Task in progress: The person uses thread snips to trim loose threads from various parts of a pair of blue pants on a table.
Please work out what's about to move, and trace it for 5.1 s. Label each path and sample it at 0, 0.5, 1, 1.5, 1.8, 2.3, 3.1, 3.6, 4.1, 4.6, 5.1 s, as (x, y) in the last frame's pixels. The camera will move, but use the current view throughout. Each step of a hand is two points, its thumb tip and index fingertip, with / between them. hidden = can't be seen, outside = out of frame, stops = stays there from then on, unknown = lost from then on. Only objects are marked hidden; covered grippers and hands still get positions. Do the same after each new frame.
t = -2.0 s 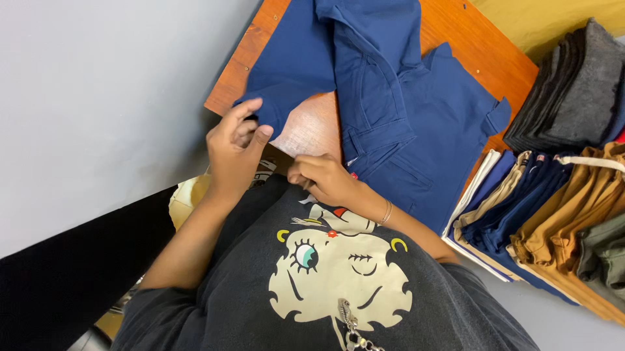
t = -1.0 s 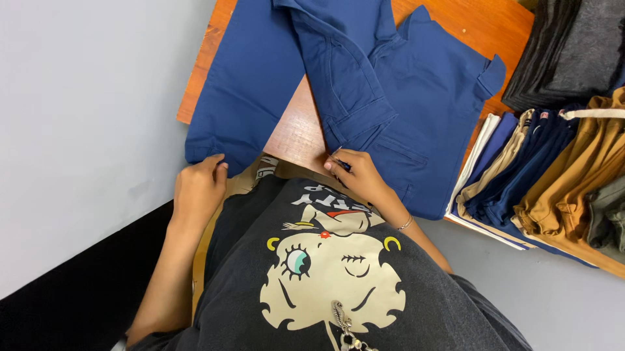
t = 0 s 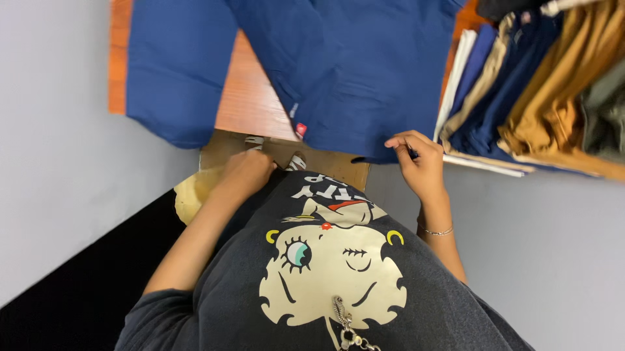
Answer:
blue pants: (312, 63) (312, 63) (327, 49) (365, 54) (355, 60) (327, 60) (349, 56) (319, 56) (329, 49) (323, 49) (333, 43)
thread snips: (410, 151) (386, 143) (416, 166) (396, 167) (397, 171) (396, 148) (388, 175) (391, 147) (385, 150) (378, 153) (399, 156)
left hand: (272, 169)/(266, 174) (334, 173)/(353, 152) (355, 190)/(355, 144) (366, 196)/(376, 144) (348, 157)/(366, 144) (327, 145)/(332, 149) (335, 144)/(349, 165) (328, 149)/(337, 149) (335, 153)/(350, 150) (339, 132)/(339, 154) (353, 145)/(358, 135)
right hand: (395, 144)/(387, 150) (364, 146)/(363, 142) (389, 186)/(403, 146) (381, 168)/(397, 136) (381, 159)/(392, 141) (371, 166)/(377, 162) (376, 161)/(375, 156) (373, 146)/(368, 149) (363, 146)/(362, 144) (367, 145)/(363, 129) (374, 144)/(379, 127)

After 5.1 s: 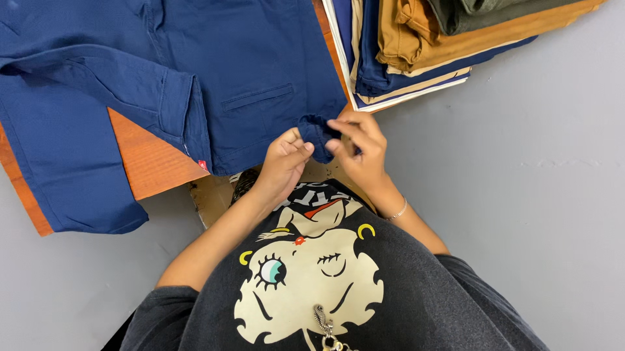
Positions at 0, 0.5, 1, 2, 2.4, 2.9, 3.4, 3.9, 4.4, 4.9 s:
blue pants: (186, 83) (189, 80) (185, 84) (186, 84) (188, 84) (178, 88) (173, 93) (169, 96) (167, 100) (164, 102)
thread snips: (354, 148) (348, 156) (340, 139) (344, 151) (298, 150) (267, 139) (253, 140) (251, 136) (265, 132) (265, 142)
left hand: (315, 147)/(318, 136) (312, 144)/(315, 139) (317, 155)/(308, 136) (302, 148)/(304, 155) (274, 139)/(274, 143) (251, 128)/(253, 134) (245, 130)/(245, 138) (241, 129)/(244, 138) (211, 149)/(214, 159) (258, 153)/(257, 148)
right hand: (327, 143)/(328, 126) (327, 149)/(326, 158) (347, 144)/(332, 131) (325, 149)/(316, 147) (291, 159)/(284, 141) (273, 148)/(268, 134) (256, 143)/(257, 139) (254, 140)/(254, 133) (271, 139)/(269, 130) (270, 149)/(267, 140)

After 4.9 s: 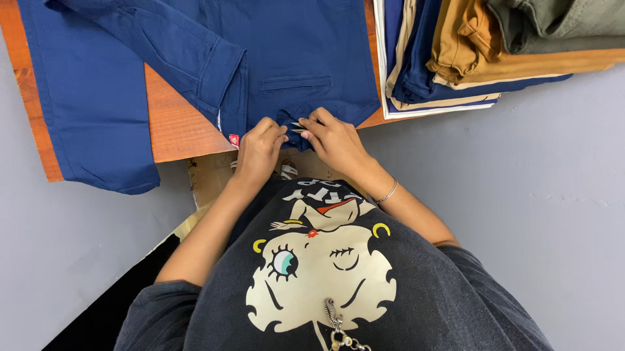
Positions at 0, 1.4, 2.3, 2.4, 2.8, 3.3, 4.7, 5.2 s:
blue pants: (210, 68) (203, 67) (221, 58) (219, 57) (214, 61) (213, 63) (219, 126) (254, 197)
thread snips: (300, 128) (327, 122) (350, 148) (351, 146) (367, 148) (359, 154) (438, 141) (222, 149)
left hand: (288, 138)/(288, 133) (176, 211)/(185, 207) (297, 131)/(306, 116) (302, 128)/(309, 123) (327, 165)/(337, 161) (323, 176)/(333, 178) (88, 282)/(102, 263) outside
right hand: (304, 135)/(301, 126) (319, 138)/(324, 121) (340, 150)/(333, 141) (338, 148)/(334, 136) (355, 145)/(352, 139) (338, 157)/(348, 139) (423, 124)/(414, 117) (211, 183)/(184, 176)

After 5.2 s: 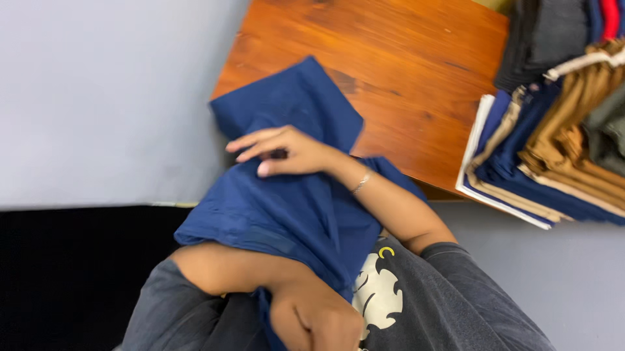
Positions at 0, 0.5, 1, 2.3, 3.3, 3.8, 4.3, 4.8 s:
blue pants: (293, 190) (292, 206) (372, 199) (355, 118) (373, 147) (390, 148) stops
thread snips: (276, 154) (377, 160) (489, 167) (457, 119) (392, 120) (363, 136) (365, 137) (368, 132)
left hand: outside/(313, 344) outside (289, 285)/(296, 247) (341, 46)/(329, 44) (349, 120)/(357, 115) (349, 120)/(362, 111) (349, 119)/(361, 113) (353, 119)/(356, 123)
right hand: (258, 177)/(240, 165) (314, 162)/(312, 148) (477, 159)/(463, 149) (459, 124)/(460, 112) (378, 114)/(382, 111) (356, 125)/(353, 132) (357, 130)/(355, 135) (354, 123)/(354, 127)

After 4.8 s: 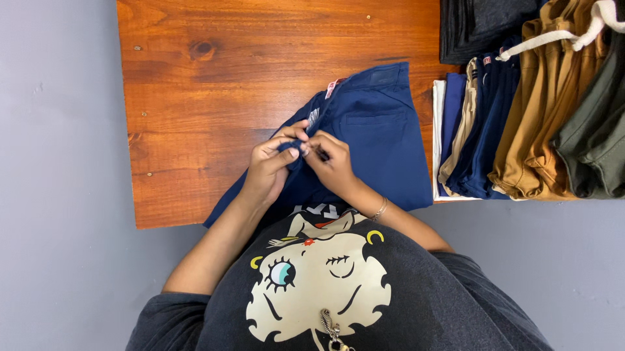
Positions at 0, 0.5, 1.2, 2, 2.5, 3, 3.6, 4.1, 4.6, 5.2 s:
blue pants: (352, 146) (334, 158) (332, 153) (339, 148) (340, 148) (331, 157) (320, 147) (317, 146) (323, 160) (327, 161)
thread snips: (321, 154) hidden hidden (326, 158) (322, 159) (345, 151) (322, 147) (387, 195) (347, 153) (361, 148)
left hand: (299, 155)/(304, 155) (319, 163)/(326, 158) (310, 154)/(317, 150) (316, 162)/(322, 161) (318, 165)/(323, 161) (317, 159)/(319, 163) (256, 57)/(255, 64) (313, 90)/(318, 90) (337, 134)/(341, 129) (337, 148)/(348, 150)
right hand: (303, 150)/(305, 154) (320, 150)/(316, 151) (352, 164)/(353, 166) (326, 169)/(323, 156) (325, 168)/(323, 161) (347, 159)/(338, 153) (330, 156)/(318, 142) (392, 210)/(389, 212) (331, 149)/(338, 153) (345, 142)/(346, 150)

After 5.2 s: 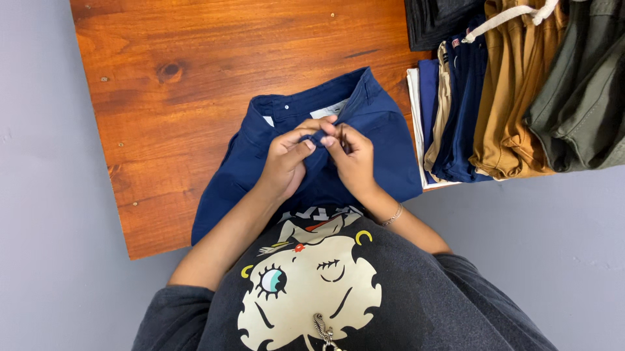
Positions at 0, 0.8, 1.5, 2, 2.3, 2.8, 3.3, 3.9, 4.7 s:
blue pants: (312, 161) (313, 157) (298, 144) (302, 151) (299, 152) (277, 150) (271, 156) stops
thread snips: (344, 144) (336, 146) (396, 121) (390, 130) (391, 125) (380, 145) (382, 143) (368, 136) (392, 142)
left hand: (317, 148)/(329, 148) (327, 149)/(335, 142) (272, 79)/(281, 78) (349, 80)/(354, 55) (356, 87)/(362, 74) (358, 122)/(370, 119) (356, 137)/(364, 140) (363, 140)/(370, 139) (361, 146)/(370, 134)
right hand: (326, 140)/(329, 148) (331, 156)/(336, 147) (387, 119)/(386, 115) (382, 131)/(384, 128) (379, 124)/(385, 118) (370, 128)/(366, 135) (362, 139)/(365, 139) (366, 144)/(368, 141) (383, 128)/(379, 132)

